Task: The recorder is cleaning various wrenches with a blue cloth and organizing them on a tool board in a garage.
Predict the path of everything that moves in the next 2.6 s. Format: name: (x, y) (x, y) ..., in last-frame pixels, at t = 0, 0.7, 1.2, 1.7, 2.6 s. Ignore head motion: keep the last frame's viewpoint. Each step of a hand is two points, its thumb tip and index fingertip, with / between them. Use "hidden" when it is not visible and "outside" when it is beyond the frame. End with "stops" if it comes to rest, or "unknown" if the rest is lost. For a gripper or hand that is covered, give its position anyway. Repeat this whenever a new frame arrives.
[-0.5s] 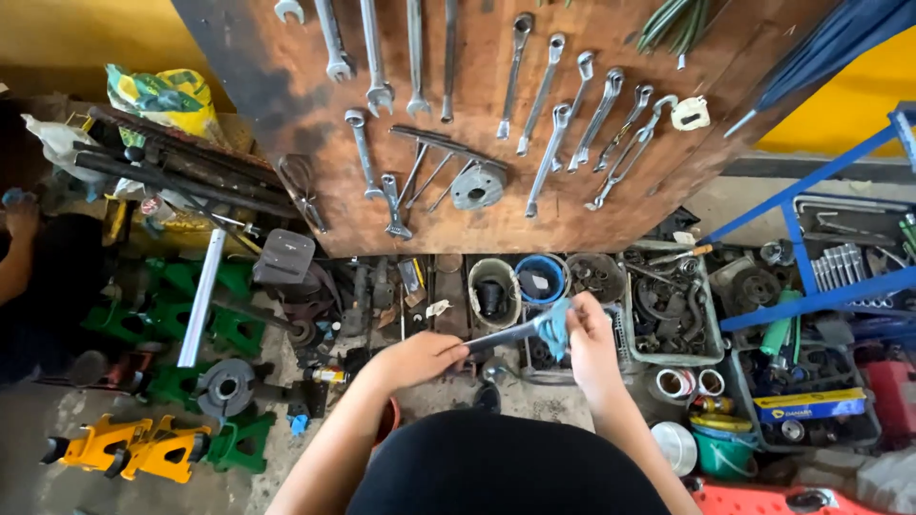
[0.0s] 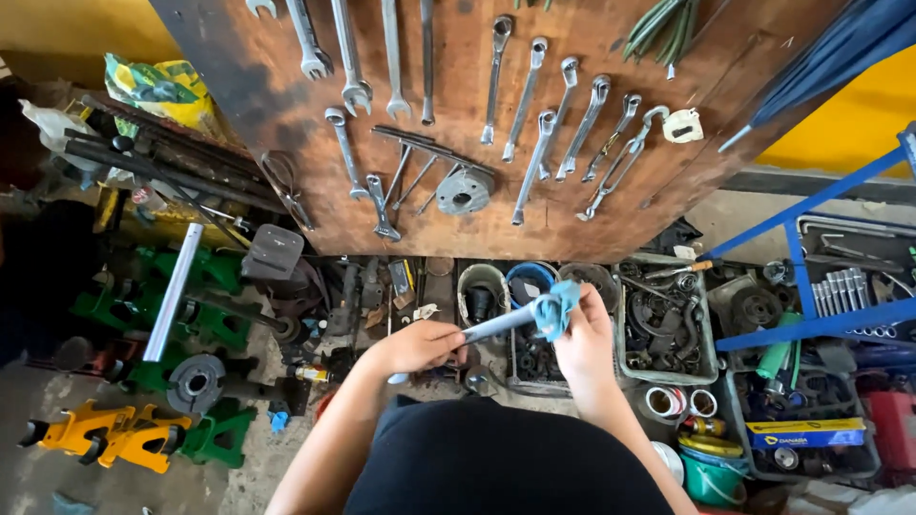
large silver combination wrench: (479, 332) (496, 306) (495, 286) (474, 299) (438, 308)
blue cloth: (558, 308) (570, 280) (542, 283) (487, 266) (447, 267)
left hand: (461, 340)/(456, 358) (477, 316)/(480, 346) (479, 302)/(485, 328) (463, 310)/(466, 336) (429, 316)/(428, 341)
right hand: (567, 299)/(567, 298) (593, 277)/(604, 276) (565, 279)/(566, 263) (515, 263)/(504, 244) (470, 258)/(468, 232)

